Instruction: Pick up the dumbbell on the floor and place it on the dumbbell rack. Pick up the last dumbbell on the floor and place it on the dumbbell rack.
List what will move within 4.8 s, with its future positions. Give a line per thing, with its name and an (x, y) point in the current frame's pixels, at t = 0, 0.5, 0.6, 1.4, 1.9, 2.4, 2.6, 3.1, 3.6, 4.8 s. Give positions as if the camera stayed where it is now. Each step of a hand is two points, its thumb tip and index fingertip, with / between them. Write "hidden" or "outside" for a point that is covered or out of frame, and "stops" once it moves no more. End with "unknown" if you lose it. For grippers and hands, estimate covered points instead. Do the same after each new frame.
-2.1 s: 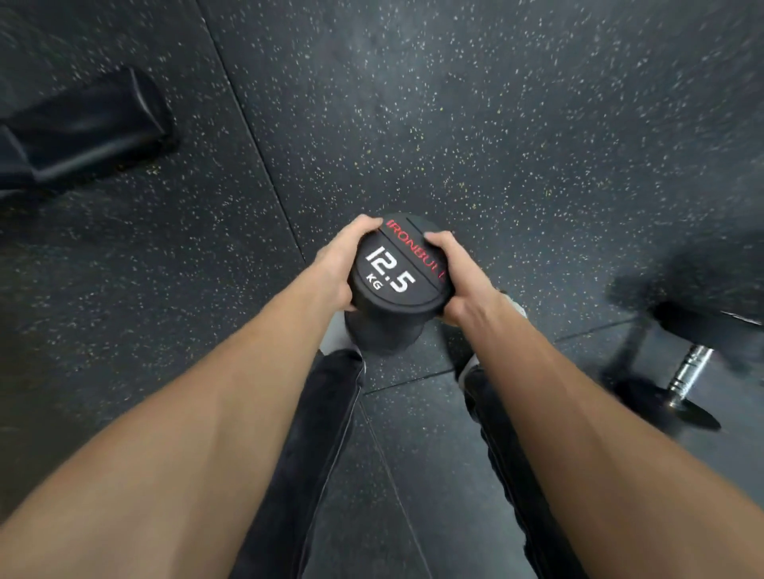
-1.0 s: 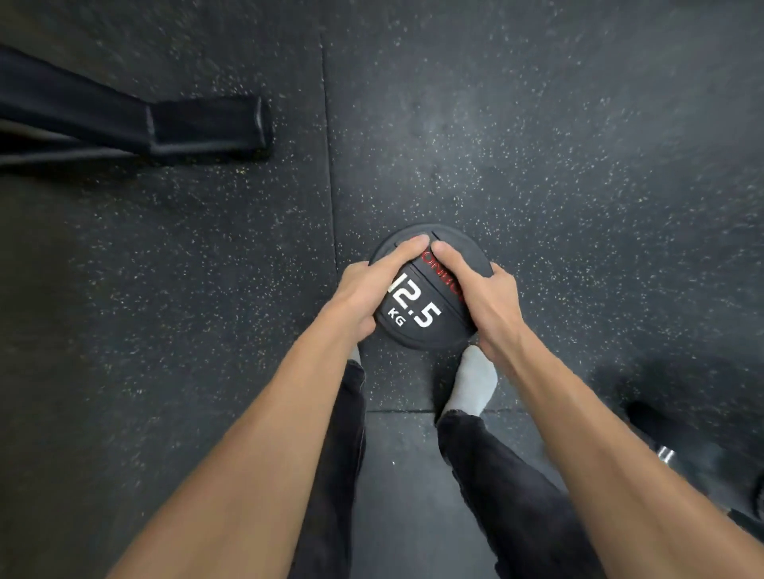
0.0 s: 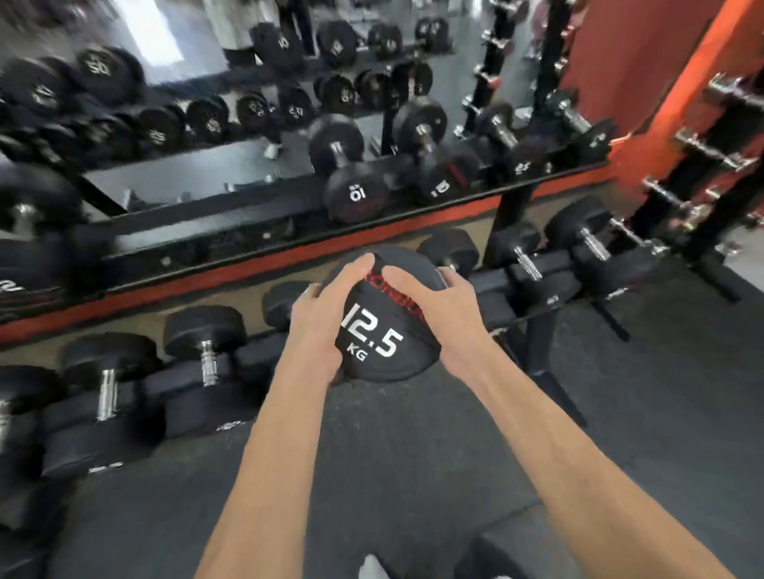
black 12.5 kg dumbbell: (384, 316) (262, 174) (255, 165) (247, 152) (245, 165) (247, 173) (260, 195) (251, 187) stops
left hand: (378, 260)/(356, 279) (192, 69)/(215, 113) (188, 64)/(207, 107) (200, 71)/(200, 107) (226, 133)/(211, 133) (241, 195)/(216, 176) (254, 230)/(240, 201) (236, 215)/(232, 198) (375, 262)/(380, 251) outside
right hand: (379, 276)/(399, 275) (226, 96)/(249, 110) (213, 83)/(236, 101) (209, 85)/(237, 102) (214, 107)/(238, 121) (240, 185)/(256, 170) (267, 228)/(269, 204) (257, 210)/(265, 190) (385, 275)/(396, 257) outside

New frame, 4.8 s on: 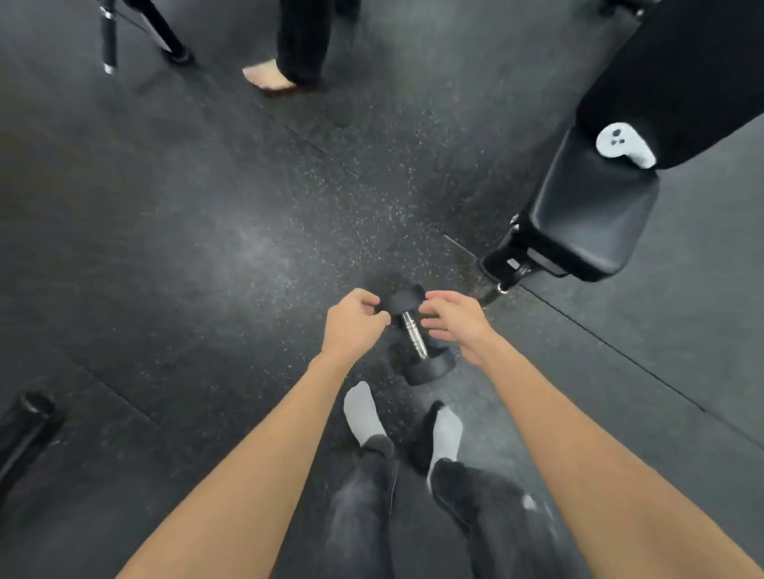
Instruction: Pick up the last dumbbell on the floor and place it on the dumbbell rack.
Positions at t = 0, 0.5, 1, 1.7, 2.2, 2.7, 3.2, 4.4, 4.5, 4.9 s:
black dumbbell with chrome handle: (415, 335) (418, 337) (414, 337) (350, 364) hidden hidden hidden hidden hidden hidden
left hand: (387, 316)/(379, 303) (420, 316)/(408, 289) (401, 318)/(397, 297) (323, 386)/(282, 378) unknown
right hand: (425, 309)/(423, 299) (429, 333)/(431, 355) (425, 356)/(433, 363) (382, 359)/(398, 332) unknown

